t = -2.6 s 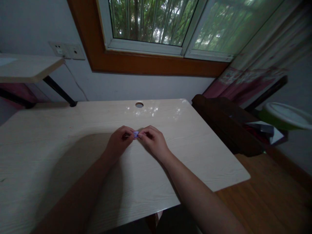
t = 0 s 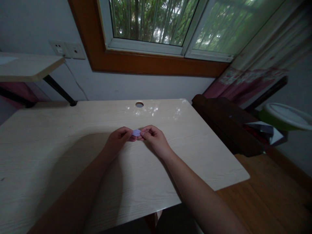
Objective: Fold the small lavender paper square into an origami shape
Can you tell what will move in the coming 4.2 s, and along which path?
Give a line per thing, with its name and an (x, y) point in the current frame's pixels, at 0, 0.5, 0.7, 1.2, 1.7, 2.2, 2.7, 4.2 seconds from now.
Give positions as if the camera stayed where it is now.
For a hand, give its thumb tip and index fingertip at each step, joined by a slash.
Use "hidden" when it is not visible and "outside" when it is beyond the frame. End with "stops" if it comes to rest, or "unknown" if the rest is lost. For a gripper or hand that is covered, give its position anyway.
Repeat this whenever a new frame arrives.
folded lavender origami paper: (136, 133) (136, 136) (136, 135) (137, 134) (138, 137) (139, 137) (139, 138) (136, 139)
right hand: (141, 133)/(142, 132) (138, 136)/(137, 134) (139, 136)/(138, 133) (140, 135)/(140, 133) (140, 133)/(140, 133) (140, 134)/(139, 134) (141, 133)/(139, 136) (138, 134)/(136, 137)

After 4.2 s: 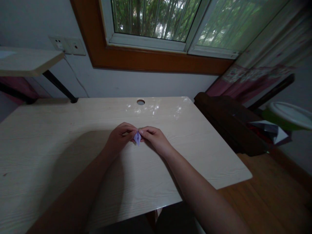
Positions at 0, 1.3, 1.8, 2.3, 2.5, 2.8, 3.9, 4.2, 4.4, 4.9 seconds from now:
folded lavender origami paper: (137, 137) (137, 138) (136, 134) (136, 131) (136, 130) (136, 131) (135, 133) stops
left hand: (136, 132)/(138, 133) (135, 129)/(137, 132) (134, 130)/(134, 130) (132, 128)/(131, 130) (136, 132)/(134, 130) (134, 130)/(132, 130) (136, 133)/(135, 135) (134, 131)/(133, 134) stops
right hand: (140, 132)/(138, 134) (138, 135)/(139, 135) (138, 135)/(139, 130) (141, 133)/(142, 129) (139, 134)/(140, 130) (137, 138)/(137, 131) (138, 135)/(136, 136) stops

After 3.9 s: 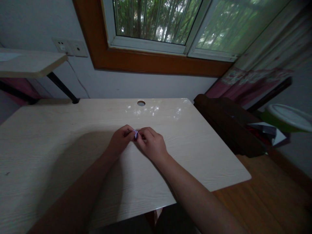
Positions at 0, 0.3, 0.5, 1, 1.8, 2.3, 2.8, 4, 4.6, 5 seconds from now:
folded lavender origami paper: (136, 134) (135, 135) (135, 135) (135, 135) (139, 139) (138, 139) (137, 141) (135, 135) (137, 135) (137, 137)

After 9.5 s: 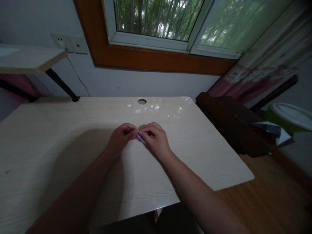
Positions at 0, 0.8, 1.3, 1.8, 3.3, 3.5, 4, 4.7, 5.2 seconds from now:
left hand: (138, 131)/(137, 131) (139, 132)/(138, 133) (135, 128)/(134, 129) (133, 127)/(132, 130) (137, 129)/(139, 127) (137, 129)/(139, 126) (138, 132)/(138, 128) (137, 131)/(136, 125) (136, 131)/(136, 125)

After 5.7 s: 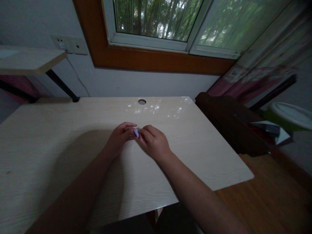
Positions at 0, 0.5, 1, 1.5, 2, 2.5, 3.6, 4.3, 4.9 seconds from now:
left hand: (135, 129)/(136, 126) (136, 130)/(136, 127) (138, 130)/(139, 128) (138, 132)/(138, 128) (135, 129)/(135, 127) (138, 132)/(139, 133) (139, 132)/(139, 134) (140, 133)/(138, 128) (136, 129)/(137, 122)
right hand: (139, 136)/(138, 134) (139, 136)/(136, 135) (140, 132)/(140, 133) (139, 133)/(141, 135) (141, 132)/(141, 133) (142, 132)/(142, 133) (141, 131)/(141, 132) (145, 126)/(145, 127) (142, 130)/(141, 133)

